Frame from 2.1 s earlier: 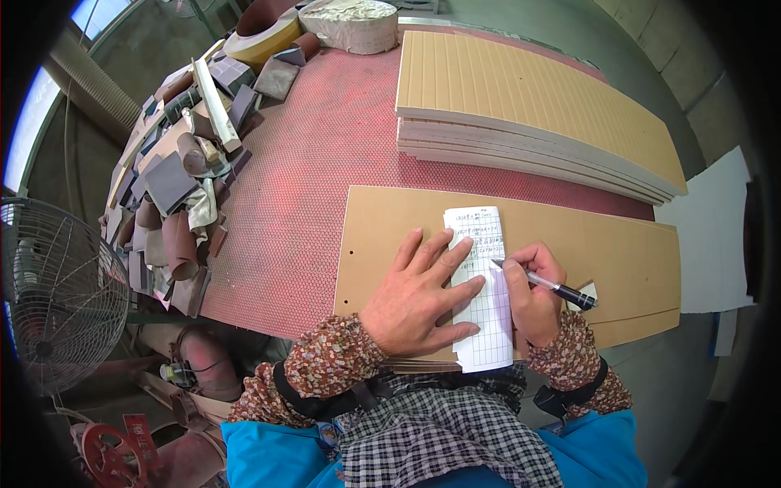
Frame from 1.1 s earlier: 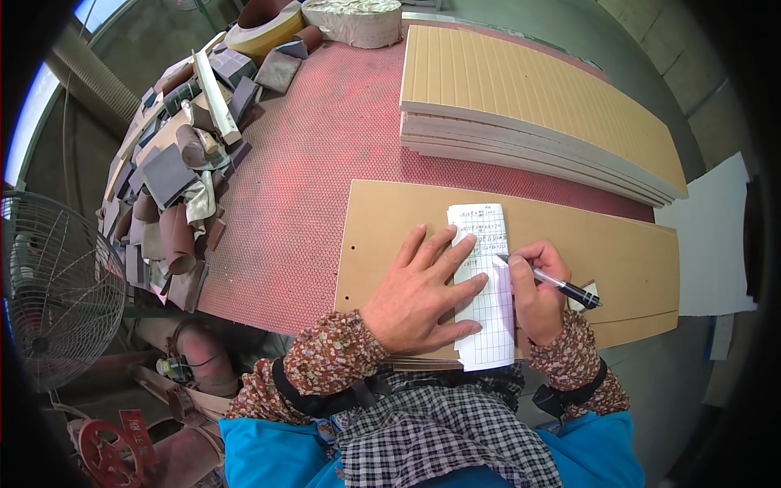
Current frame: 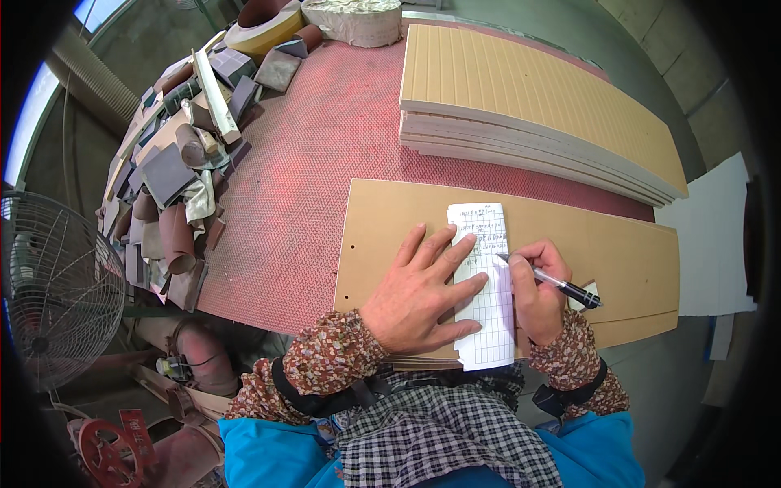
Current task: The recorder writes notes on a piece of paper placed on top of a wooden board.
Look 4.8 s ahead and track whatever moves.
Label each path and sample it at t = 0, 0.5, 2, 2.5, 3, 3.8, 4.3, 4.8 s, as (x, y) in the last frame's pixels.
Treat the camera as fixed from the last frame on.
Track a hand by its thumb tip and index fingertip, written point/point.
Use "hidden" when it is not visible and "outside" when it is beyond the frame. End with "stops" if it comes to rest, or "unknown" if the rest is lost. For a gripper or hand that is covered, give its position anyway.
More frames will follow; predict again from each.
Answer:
black and clear pen: (549, 279) (549, 279) (546, 280) (538, 283) (538, 282) (536, 282) stops
right hand: (513, 260)/(514, 262) (514, 257)/(516, 261) (510, 259)/(511, 263) (502, 264)/(503, 263) (502, 262)/(502, 259) (501, 262)/(500, 258) (498, 266)/(501, 262) (495, 268)/(498, 267)

